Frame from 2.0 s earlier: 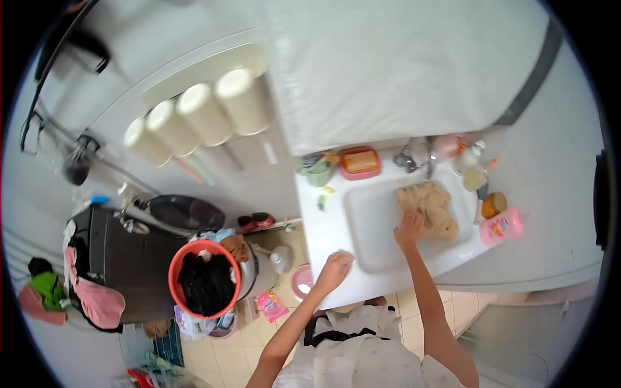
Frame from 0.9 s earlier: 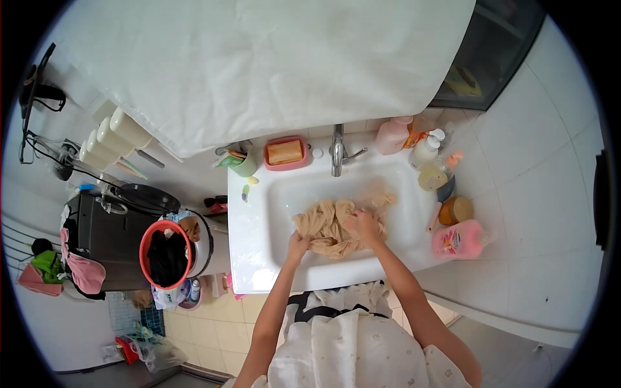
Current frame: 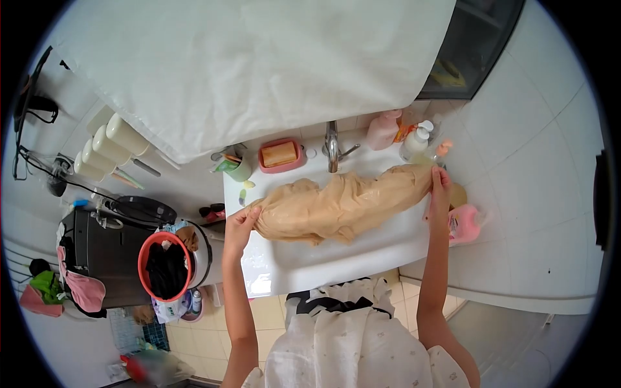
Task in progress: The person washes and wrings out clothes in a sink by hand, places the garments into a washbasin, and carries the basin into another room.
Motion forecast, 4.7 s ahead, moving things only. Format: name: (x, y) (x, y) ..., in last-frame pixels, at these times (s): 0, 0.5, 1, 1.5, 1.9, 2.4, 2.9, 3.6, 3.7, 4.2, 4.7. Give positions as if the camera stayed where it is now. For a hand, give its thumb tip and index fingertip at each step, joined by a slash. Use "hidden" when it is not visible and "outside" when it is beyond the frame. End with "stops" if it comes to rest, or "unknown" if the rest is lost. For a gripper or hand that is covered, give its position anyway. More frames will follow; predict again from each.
beige garment: (340, 205) (339, 227) (336, 230) (339, 225) (337, 221) (339, 217) (337, 220) (334, 220) (334, 218) (337, 216) (338, 215)
chrome faucet spout: (332, 145) (332, 145) (350, 128) (368, 124) stops
left hand: (257, 207)/(264, 208) (287, 228)/(284, 236) (301, 236)/(294, 238) (327, 235)/(318, 216) (328, 223)/(315, 208) (320, 231)/(314, 229) (319, 223)/(317, 213) (317, 216)/(311, 207) (324, 216)/(316, 203) (332, 214)/(329, 198) (330, 210)/(328, 195)
right hand: (436, 169)/(429, 169) (387, 205)/(396, 204) (357, 153)/(364, 157) (348, 227)/(354, 209) (345, 218)/(350, 202) (344, 211)/(348, 199) (344, 218)/(345, 214) (352, 206)/(358, 204) (341, 204)/(352, 196) (333, 209)/(343, 192) (332, 203)/(341, 187)

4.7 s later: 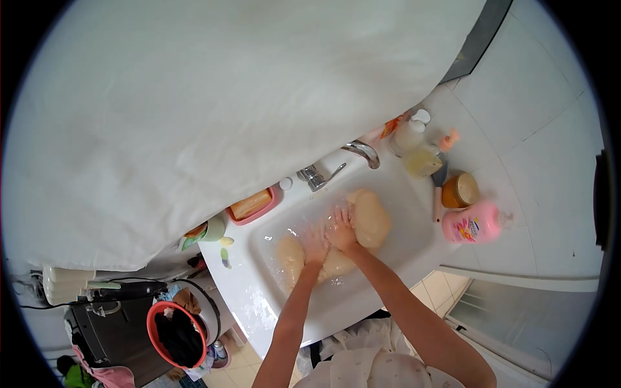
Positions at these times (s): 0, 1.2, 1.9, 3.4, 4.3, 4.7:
beige garment: (337, 241) (340, 243) (333, 236) (340, 287) (341, 275) (335, 255)
left hand: (326, 237)/(319, 221) (323, 258)/(301, 240) (317, 251)/(312, 247) (231, 303)/(234, 295) (309, 265)/(304, 256) (325, 249)/(316, 235)
right hand: (326, 231)/(332, 209) (351, 236)/(362, 212) (352, 226)/(364, 204) (442, 205)/(437, 202) (332, 259)/(335, 241) (329, 256)/(330, 234)

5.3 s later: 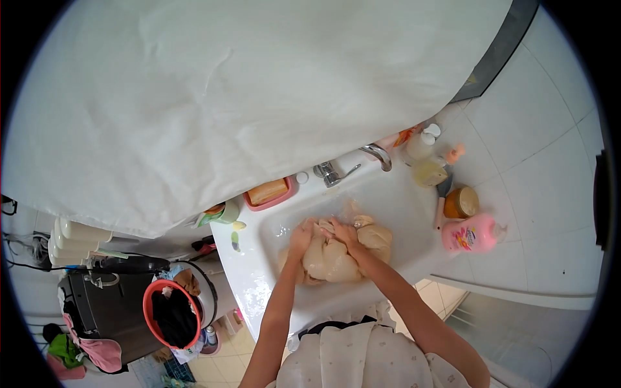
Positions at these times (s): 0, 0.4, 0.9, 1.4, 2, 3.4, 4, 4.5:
beige garment: (337, 250) (338, 263) (334, 270) (339, 275) (342, 267) (333, 253) (327, 260) (333, 248)
left hand: (311, 221)/(307, 222) (322, 265)/(320, 268) (312, 265)/(313, 265) (325, 239)/(321, 237) (313, 266)/(316, 261) (307, 236)/(302, 233) (279, 256)/(283, 251) (306, 255)/(304, 243)
right hand: (323, 230)/(329, 221) (336, 212)/(347, 196) (331, 244)/(341, 246) (349, 284)/(360, 281) (400, 173)/(394, 175) (333, 233)/(334, 228) (360, 221)/(362, 218) (335, 241)/(337, 237)

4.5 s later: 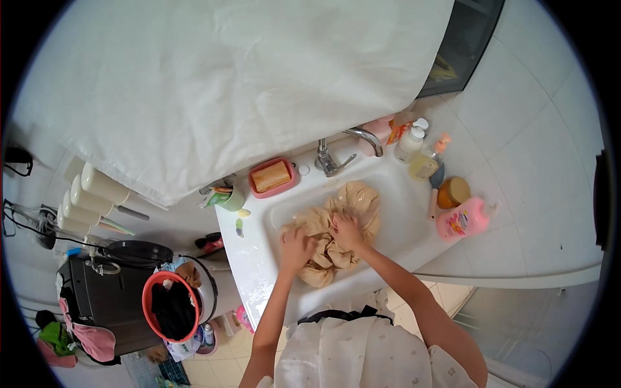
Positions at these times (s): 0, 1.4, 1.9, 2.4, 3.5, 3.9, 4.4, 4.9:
beige garment: (332, 233) (334, 237) (337, 247) (339, 239) (370, 223) (349, 243) (323, 236) (267, 232)
left hand: (306, 238)/(304, 227) (312, 260)/(293, 251) (305, 263)/(299, 253) (297, 248)/(294, 236) (308, 238)/(303, 230) (351, 241)/(335, 223) (307, 237)/(299, 222) (228, 258)/(224, 238)
right hand: (333, 228)/(336, 223) (345, 245)/(357, 234) (367, 238)/(372, 240) (388, 209)/(384, 205) (442, 158)/(436, 151) (339, 226)/(334, 218) (352, 266)/(373, 226) (326, 238)/(330, 207)

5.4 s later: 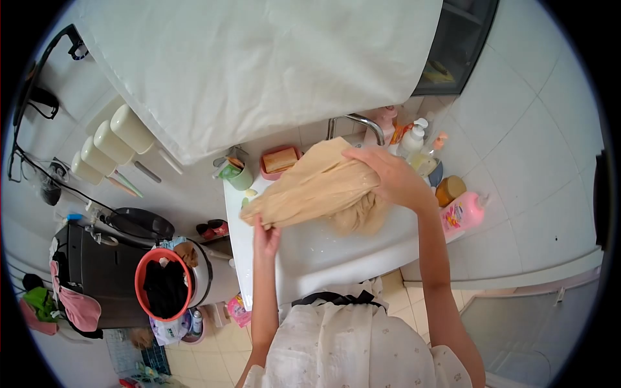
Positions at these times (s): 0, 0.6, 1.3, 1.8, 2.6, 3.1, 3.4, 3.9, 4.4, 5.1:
beige garment: (320, 189) (324, 210) (330, 217) (319, 208) (311, 212) (318, 215) (315, 214) (298, 212) (298, 201) (309, 204)
left hand: (256, 213)/(266, 208) (311, 222)/(324, 224) (322, 221)/(318, 206) (321, 210)/(325, 199) (311, 211)/(313, 205) (303, 217)/(324, 213) (312, 215)/(334, 200) (322, 200)/(328, 197) (315, 208)/(318, 204) (293, 217)/(305, 219)
right hand: (376, 180)/(353, 155) (329, 199)/(309, 185) (320, 245)/(333, 226) (342, 249)/(372, 214) (335, 212)/(327, 213) (320, 222)/(328, 216) (336, 218)/(329, 214) (322, 244)/(348, 206) (322, 243)/(316, 229) (326, 232)/(302, 248)

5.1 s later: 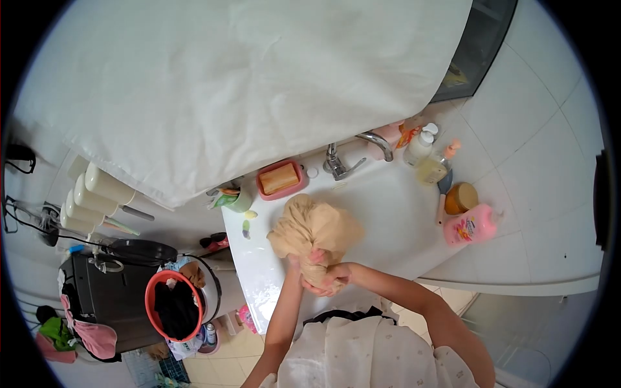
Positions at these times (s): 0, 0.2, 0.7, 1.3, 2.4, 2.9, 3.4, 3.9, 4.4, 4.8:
beige garment: (313, 235) (318, 237) (334, 251) (344, 245) (333, 238) (329, 246) (329, 252) (334, 254) (332, 250) (331, 259)
left hand: (298, 248)/(310, 249) (305, 239)/(318, 242) (323, 261)/(345, 256) (347, 272)/(333, 247) (308, 264)/(329, 257) (333, 262)/(332, 252) (333, 273)/(333, 265) (317, 278)/(335, 285) (312, 277)/(330, 278) (326, 266)/(322, 247)
right hand: (334, 267)/(309, 283) (343, 253)/(309, 267) (355, 226)/(340, 220) (351, 215)/(357, 206) (359, 205)/(340, 205) (333, 211)/(338, 210) (330, 228)/(339, 217) (356, 226)/(333, 219) (354, 211)/(344, 201) (335, 216)/(338, 211)

